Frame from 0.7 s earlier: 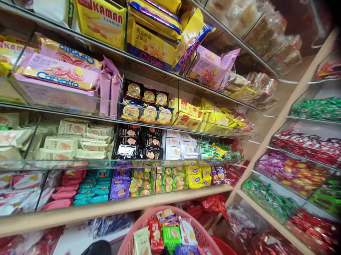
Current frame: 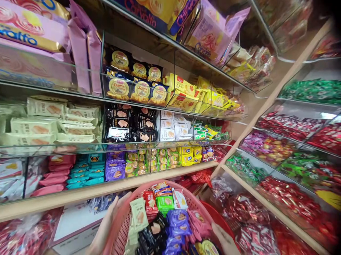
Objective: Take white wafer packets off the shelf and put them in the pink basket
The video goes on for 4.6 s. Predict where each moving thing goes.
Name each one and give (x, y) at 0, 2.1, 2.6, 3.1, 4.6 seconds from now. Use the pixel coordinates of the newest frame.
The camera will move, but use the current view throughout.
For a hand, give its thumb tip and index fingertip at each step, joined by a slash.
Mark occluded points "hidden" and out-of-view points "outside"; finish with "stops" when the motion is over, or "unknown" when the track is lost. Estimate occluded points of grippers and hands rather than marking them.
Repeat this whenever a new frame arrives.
pink plastic basket: (166, 230) (159, 207) stops
small bunch of white wafer packets: (183, 132) (183, 132) (182, 132) (184, 131) (189, 144)
right hand: (212, 226)/(209, 225) (187, 142)/(185, 130) (183, 139)/(182, 134) (185, 138)/(184, 133) (191, 144)/(188, 143)

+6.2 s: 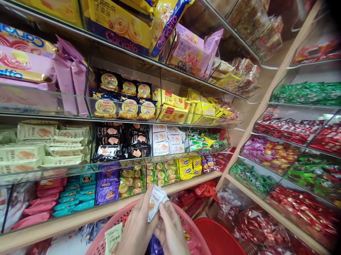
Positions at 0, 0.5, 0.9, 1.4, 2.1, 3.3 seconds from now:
small bunch of white wafer packets: (157, 201) (144, 206) (136, 208) (134, 209) (159, 212) hidden
white wafer packet: (177, 148) (177, 148) (177, 148) (175, 146) (168, 223) hidden
left hand: (156, 209)/(151, 186) (144, 212)/(139, 188) (136, 214)/(132, 191) (134, 214)/(131, 190) (159, 221)/(153, 191) outside
right hand: (160, 204)/(160, 198) (180, 156)/(177, 148) (179, 150)/(174, 145) (179, 150)/(178, 147) (170, 217)/(168, 208) outside

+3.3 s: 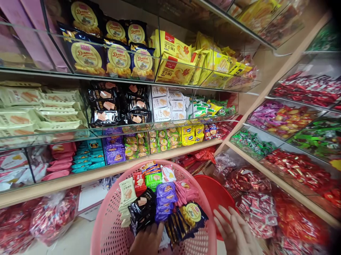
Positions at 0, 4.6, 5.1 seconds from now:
right hand: (237, 216)/(232, 211) (160, 117)/(158, 109) (161, 116)/(158, 110)

